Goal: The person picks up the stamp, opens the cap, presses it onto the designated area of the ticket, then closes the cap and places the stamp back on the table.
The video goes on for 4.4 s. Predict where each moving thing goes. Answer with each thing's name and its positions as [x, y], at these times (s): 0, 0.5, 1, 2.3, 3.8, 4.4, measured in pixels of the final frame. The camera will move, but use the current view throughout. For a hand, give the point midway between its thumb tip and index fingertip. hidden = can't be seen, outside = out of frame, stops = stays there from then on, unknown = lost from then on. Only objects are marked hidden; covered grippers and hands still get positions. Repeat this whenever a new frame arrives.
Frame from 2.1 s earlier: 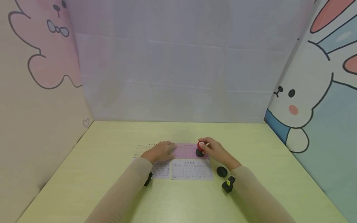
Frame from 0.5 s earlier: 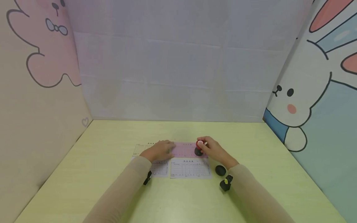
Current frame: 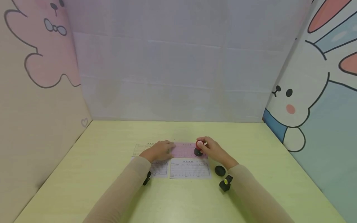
red-handled stamp with black base: [199, 148] [199, 149] [199, 148] [202, 143] [192, 143] [185, 145]
right hand: [196, 143] [197, 143] [197, 142] [200, 139] [190, 139] [182, 140]

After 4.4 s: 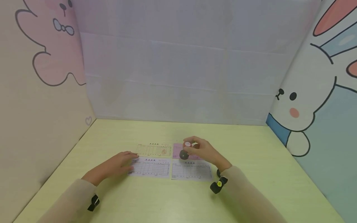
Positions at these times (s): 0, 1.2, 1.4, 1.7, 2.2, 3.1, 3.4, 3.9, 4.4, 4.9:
red-handled stamp with black base: [186, 151] [167, 162] [164, 165] [161, 167] [159, 168] stops
left hand: [136, 163] [131, 169] unknown
right hand: [183, 145] [163, 158] [160, 161] [157, 164] [154, 165] stops

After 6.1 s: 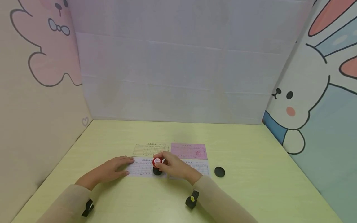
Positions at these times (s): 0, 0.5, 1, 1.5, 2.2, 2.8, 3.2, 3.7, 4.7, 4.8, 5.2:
red-handled stamp with black base: [157, 165] [157, 166] [157, 166] [157, 165] [159, 164] [168, 163] [175, 161] [182, 163] [196, 165] [198, 166] [203, 166]
left hand: [131, 167] [131, 167] [131, 167] [131, 167] [131, 167] [130, 166] [131, 165] [140, 162] [169, 166] [170, 167] [172, 169]
right hand: [153, 162] [153, 162] [153, 161] [153, 161] [156, 159] [164, 158] [171, 156] [179, 158] [193, 160] [195, 160] [201, 160]

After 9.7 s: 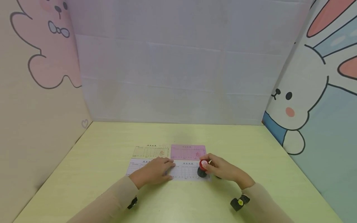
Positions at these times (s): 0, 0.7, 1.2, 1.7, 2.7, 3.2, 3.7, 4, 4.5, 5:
red-handled stamp with black base: [203, 168] [203, 168] [203, 169] [203, 168] [203, 168] [206, 163] [210, 162] [215, 162] [225, 161] [232, 163]
right hand: [201, 163] [201, 164] [201, 164] [201, 163] [201, 165] [204, 160] [208, 157] [215, 156] [227, 156] [236, 157]

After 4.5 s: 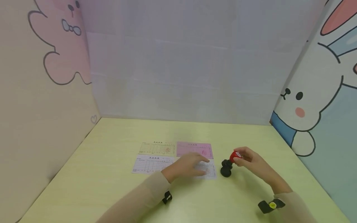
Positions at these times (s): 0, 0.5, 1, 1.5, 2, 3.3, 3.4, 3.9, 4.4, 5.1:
red-handled stamp with black base: [231, 160] [238, 163] [242, 163] [244, 164] [243, 164] [236, 161] stops
round black stamp cap: [226, 172] [226, 172] [225, 172] [226, 172] [226, 171] [223, 162] [222, 162] [224, 160] stops
left hand: [206, 167] [219, 169] [224, 171] [226, 173] [226, 173] [225, 166] [225, 165] [225, 162] stops
right hand: [234, 155] [243, 157] [246, 157] [249, 158] [248, 159] [241, 158] stops

